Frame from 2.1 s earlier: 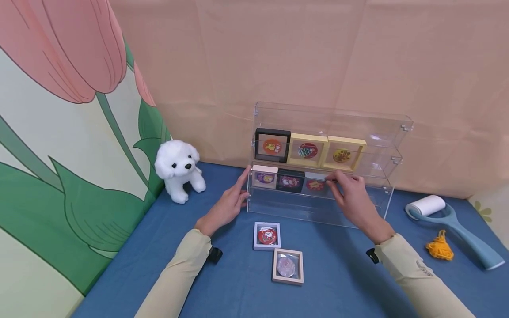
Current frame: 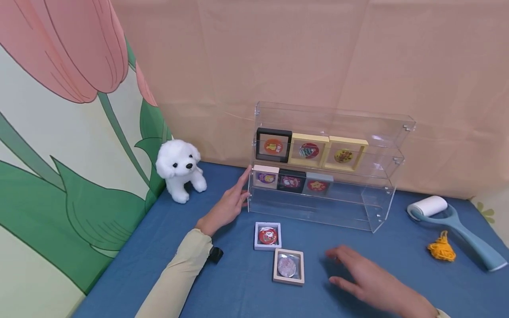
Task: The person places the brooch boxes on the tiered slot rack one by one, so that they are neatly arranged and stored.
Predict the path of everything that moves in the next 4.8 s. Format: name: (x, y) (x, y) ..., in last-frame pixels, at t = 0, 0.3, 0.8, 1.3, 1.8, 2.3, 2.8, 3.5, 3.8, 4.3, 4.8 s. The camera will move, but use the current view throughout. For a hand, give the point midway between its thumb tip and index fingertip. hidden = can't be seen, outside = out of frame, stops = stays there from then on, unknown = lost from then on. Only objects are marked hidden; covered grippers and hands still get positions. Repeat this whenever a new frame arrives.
pale pink square box with purple brooch: (289, 267) (289, 267) (289, 267) (289, 267) (291, 265) (297, 262) (297, 263) (301, 255) (309, 245) (329, 221) (349, 191)
right hand: (321, 269) (322, 278) (308, 273) (294, 267) (295, 265) (303, 261) (304, 261) (308, 251) (317, 242) (341, 220) (362, 192)

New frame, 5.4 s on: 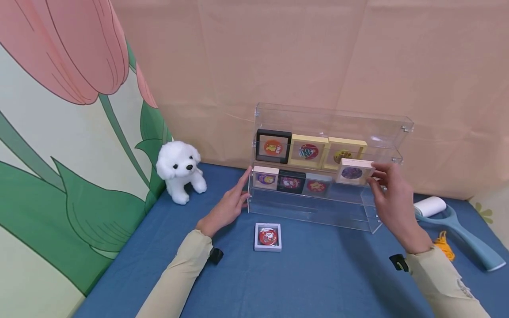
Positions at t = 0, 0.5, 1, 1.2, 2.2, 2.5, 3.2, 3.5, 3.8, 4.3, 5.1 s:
pale pink square box with purple brooch: (354, 172) (348, 180) (344, 190) stops
white square box with red brooch: (267, 237) (267, 237) (267, 237) (267, 237) (267, 237) (267, 237) (267, 237) (268, 236) (268, 236) (271, 238) (271, 227)
right hand: (368, 171) (359, 178) (353, 186) (352, 188) (306, 246) (300, 248) (281, 241) (274, 236) (272, 236) (275, 238) (278, 227)

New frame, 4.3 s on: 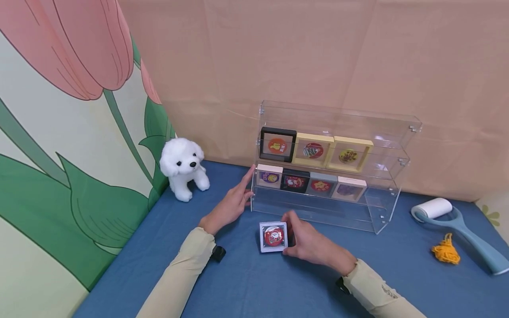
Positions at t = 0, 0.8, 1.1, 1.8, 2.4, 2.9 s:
white square box with red brooch: (274, 237) (274, 226) (276, 210) (269, 190) (266, 203) (265, 203)
right hand: (278, 237) (281, 226) (283, 211) (274, 193) (271, 203) (280, 201)

